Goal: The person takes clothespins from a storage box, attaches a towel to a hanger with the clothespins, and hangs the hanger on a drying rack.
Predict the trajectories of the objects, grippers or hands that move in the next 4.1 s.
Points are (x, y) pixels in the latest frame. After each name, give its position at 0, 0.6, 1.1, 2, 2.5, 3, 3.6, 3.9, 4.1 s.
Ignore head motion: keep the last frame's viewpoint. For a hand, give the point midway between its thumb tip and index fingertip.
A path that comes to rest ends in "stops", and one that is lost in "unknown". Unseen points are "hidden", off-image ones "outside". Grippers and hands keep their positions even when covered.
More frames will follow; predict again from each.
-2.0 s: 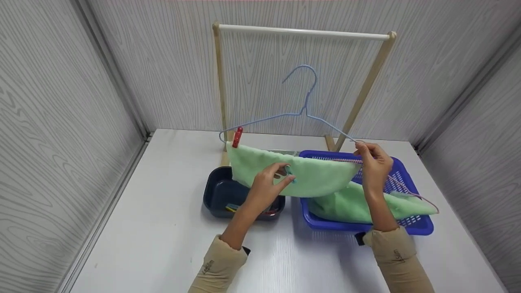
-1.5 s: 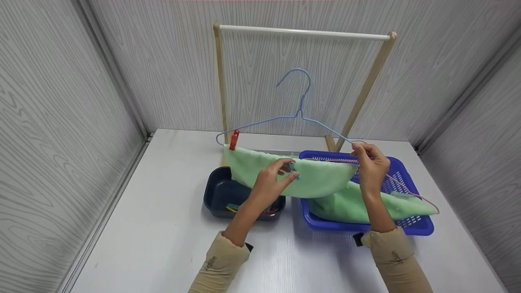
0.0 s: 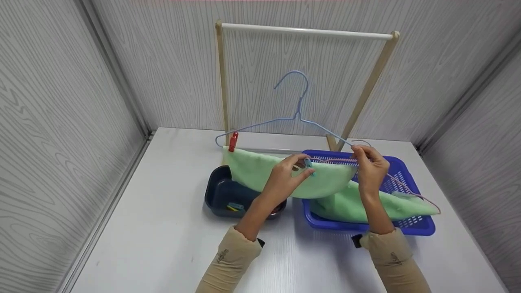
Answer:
blue wire hanger: (297, 119) (296, 120) (294, 121) (291, 123) (287, 125) stops
light green towel: (289, 176) (288, 176) (284, 176) (281, 179) (278, 181) (277, 182) stops
red clothespin: (233, 142) (232, 144) (230, 145) (226, 148) (223, 151) (221, 153) stops
light blue clothespin: (309, 165) (315, 162) (318, 160) (332, 161) (336, 164) (339, 165) (344, 167) stops
left hand: (309, 160) (315, 157) (318, 154) (332, 158) (335, 162) stops
right hand: (350, 143) (350, 143) (347, 143) (346, 146) (343, 147) stops

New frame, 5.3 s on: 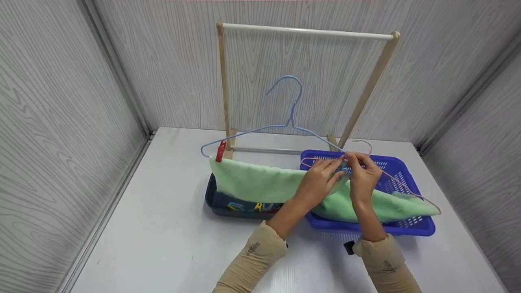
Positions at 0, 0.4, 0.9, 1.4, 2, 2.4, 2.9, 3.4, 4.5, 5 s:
blue wire hanger: (290, 125) (290, 127) (294, 125) (299, 124) (307, 122) (311, 121) (315, 121) (320, 121) (320, 124) (316, 123)
light green towel: (276, 185) (277, 185) (278, 184) (282, 183) (291, 181) (295, 182) stops
red clothespin: (221, 151) (221, 153) (224, 150) (228, 148) (234, 144) (237, 142) (242, 141) (247, 139) (247, 143) (244, 144)
light blue clothespin: (345, 168) (346, 170) (346, 171) (349, 171) (354, 171) (357, 171) (360, 172) stops
left hand: (339, 162) (338, 162) (336, 161) (330, 163) (311, 158) (301, 154) (283, 147) (236, 133) (226, 137) (223, 138)
right hand: (345, 149) (345, 149) (348, 148) (352, 150) (360, 149) (362, 150) (365, 151) (370, 152) (369, 155) (371, 160)

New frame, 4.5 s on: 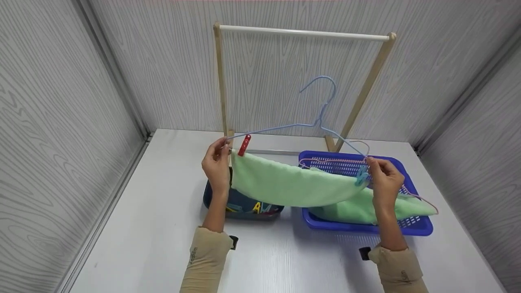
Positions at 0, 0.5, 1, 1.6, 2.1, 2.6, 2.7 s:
blue wire hanger: (317, 125) (313, 124) (310, 122) (308, 117) stops
light blue clothespin: (361, 176) (359, 173) (357, 169) stops

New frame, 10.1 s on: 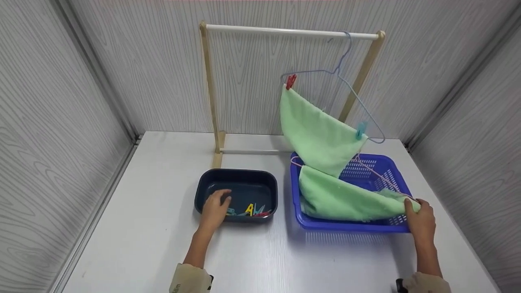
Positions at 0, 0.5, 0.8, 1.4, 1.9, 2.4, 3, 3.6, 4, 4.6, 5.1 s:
gray-blue clothespin: (231, 212) (231, 212) (231, 212) (231, 212) (231, 212) (231, 212) (230, 211) (231, 201) (232, 199) (237, 200) (237, 200)
left hand: (228, 190) (224, 198) (224, 201) (224, 198) (224, 200) (224, 203) (219, 204) (220, 201) (228, 196) (233, 191) (231, 189)

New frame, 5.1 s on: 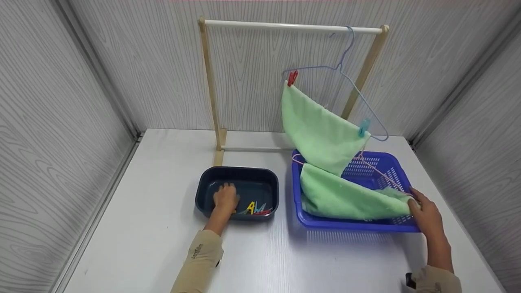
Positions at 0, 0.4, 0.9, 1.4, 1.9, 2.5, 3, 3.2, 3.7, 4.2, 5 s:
gray-blue clothespin: (238, 198) (235, 191) (233, 186) (233, 182) (233, 182) (233, 183) (232, 185) stops
left hand: (232, 187) (232, 185) (232, 183) (233, 175) (234, 175) (235, 172) (237, 176) stops
right hand: (408, 189) (407, 188) (407, 188) (407, 188) (407, 188) (407, 188) (415, 190) (415, 191) (418, 196) stops

